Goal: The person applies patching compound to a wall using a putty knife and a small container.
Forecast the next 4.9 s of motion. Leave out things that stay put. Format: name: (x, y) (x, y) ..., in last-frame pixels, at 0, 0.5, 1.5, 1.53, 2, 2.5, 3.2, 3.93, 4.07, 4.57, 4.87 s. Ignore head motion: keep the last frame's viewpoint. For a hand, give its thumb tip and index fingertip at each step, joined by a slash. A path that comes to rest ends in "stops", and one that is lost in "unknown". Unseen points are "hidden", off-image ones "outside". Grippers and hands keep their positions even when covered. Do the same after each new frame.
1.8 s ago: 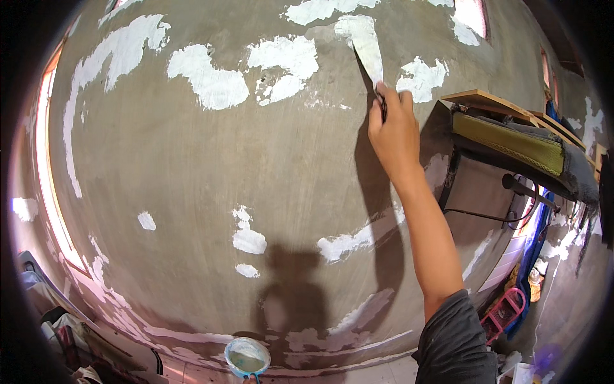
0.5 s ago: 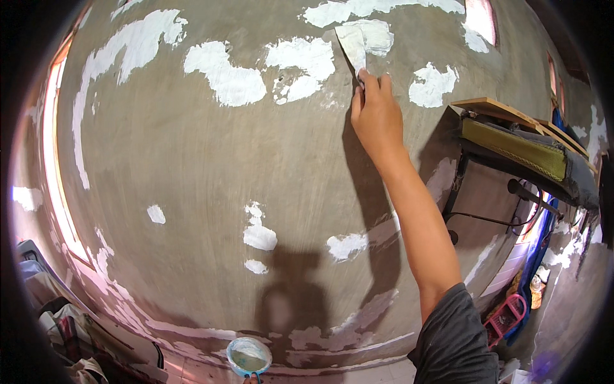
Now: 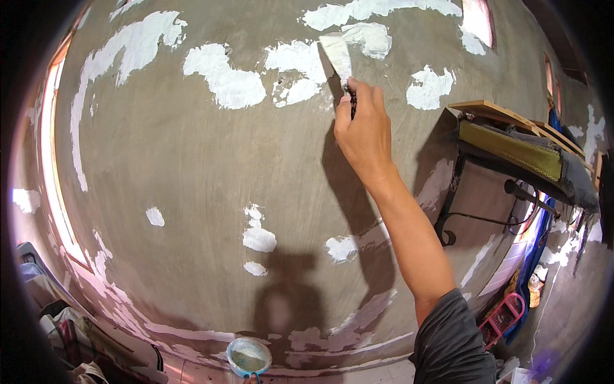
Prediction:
metal putty knife with black handle: (342, 69) (370, 47) (340, 48) (332, 50) (312, 57) (328, 48) (361, 45) (330, 54) (320, 64) (337, 66) (353, 66)
right hand: (348, 97)/(354, 80) (358, 62)/(374, 53) (312, 64)/(336, 55) (306, 68)/(330, 58) (293, 83)/(314, 67) (306, 69)/(328, 56) (364, 70)/(374, 50) (324, 82)/(336, 73) (320, 91)/(332, 80) (332, 94)/(342, 86) (346, 92)/(354, 83)

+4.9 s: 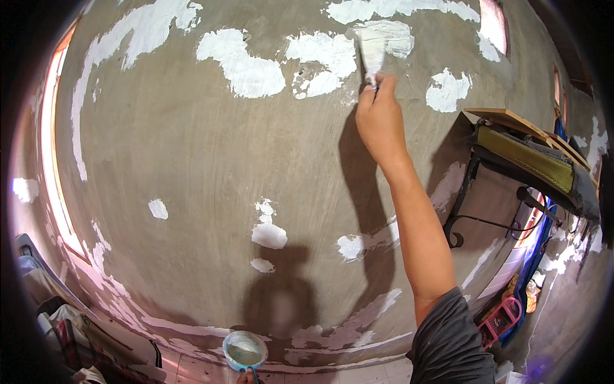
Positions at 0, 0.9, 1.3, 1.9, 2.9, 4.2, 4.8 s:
metal putty knife with black handle: (372, 62) (390, 51) (390, 52) (409, 56) (391, 46) (392, 19) (389, 27)
right hand: (364, 88)/(372, 79) (381, 74)/(391, 68) (380, 74)/(389, 70) (410, 80)/(415, 74) (409, 72)/(411, 63) (415, 16)/(416, 24) (411, 23)/(418, 22)

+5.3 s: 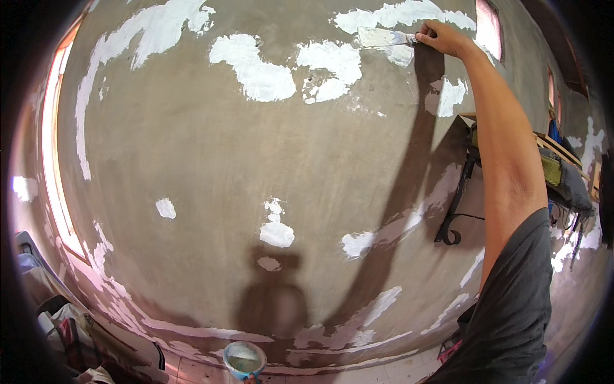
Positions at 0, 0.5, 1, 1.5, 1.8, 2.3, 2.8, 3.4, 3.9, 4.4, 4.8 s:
metal putty knife with black handle: (395, 38) (407, 28) (410, 26) (403, 20) (398, 40) (407, 40) (360, 149) (269, 330) (259, 336) (269, 333) (282, 332)
blue handled scoop of patching compound: (244, 360) (242, 363) (244, 362) (238, 353) (239, 355) (235, 359) (233, 343) (226, 329) (254, 336) (251, 334) (250, 332)
left hand: (255, 380)/(259, 381) (252, 382)/(255, 383) (255, 381)/(258, 383) (245, 373)/(251, 378) (245, 374)/(252, 380) (244, 378)/(249, 381) (241, 367)/(249, 370) (244, 362)/(245, 363) (265, 370)/(263, 372) (263, 366)/(264, 369) (262, 365)/(262, 365)
right hand: (415, 34)/(423, 34) (428, 28)/(431, 27) (432, 22)/(436, 23) (430, 18)/(435, 19) (426, 33)/(430, 32) (434, 33)/(439, 33) (455, 19)/(463, 25) (301, 336)/(300, 327) (274, 348)/(279, 345) (291, 331)/(291, 335) (306, 332)/(305, 340)

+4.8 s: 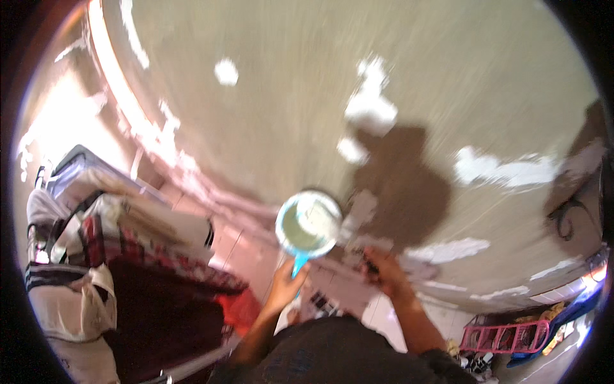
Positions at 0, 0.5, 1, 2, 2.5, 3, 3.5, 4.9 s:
metal putty knife with black handle: (341, 238) (532, 64) hidden hidden hidden hidden hidden hidden
blue handled scoop of patching compound: (308, 225) (301, 228) (301, 237) stops
right hand: (367, 248)/(362, 256) (535, 128)/(528, 98) unknown

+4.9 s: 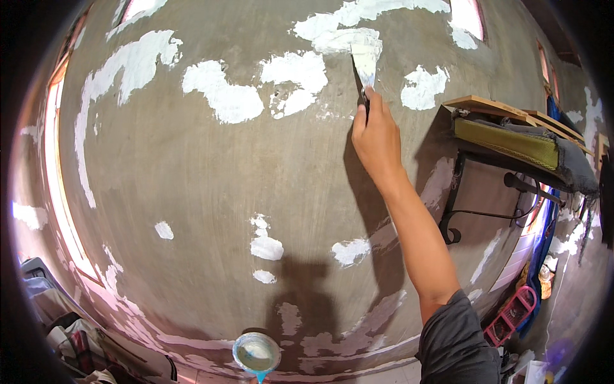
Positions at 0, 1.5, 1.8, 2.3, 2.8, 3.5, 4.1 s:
metal putty knife with black handle: (366, 75) (376, 10) (364, 10) (371, 37) (383, 31) (387, 39) (414, 22)
right hand: (364, 106)/(371, 90) (379, 13)/(387, 14) (381, 11)/(401, 12) (381, 33)/(402, 28) (394, 27)/(417, 24) (396, 37)/(420, 34) (422, 22)/(446, 22)

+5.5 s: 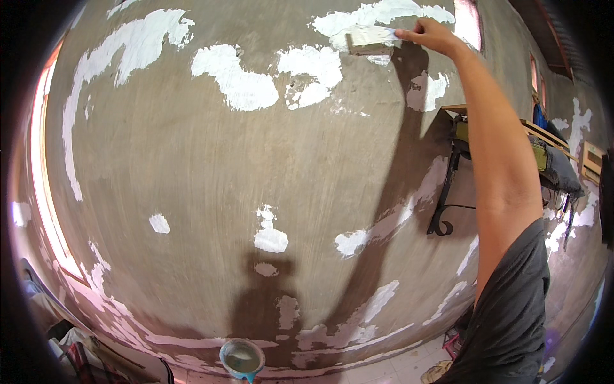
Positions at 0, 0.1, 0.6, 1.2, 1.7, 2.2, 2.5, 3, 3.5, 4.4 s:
metal putty knife with black handle: (382, 37) (372, 40) (404, 30) (423, 24) (400, 55) (384, 69) (386, 53) (369, 58) (360, 61) (395, 75)
right hand: (396, 37)/(417, 36) (386, 40)/(407, 38) (416, 35)/(437, 36) (431, 28)/(456, 38) (407, 81)/(414, 66) (387, 102)/(389, 84) (381, 84)/(386, 67) (371, 92)/(376, 70) (361, 101)/(366, 77) (391, 104)/(397, 89)

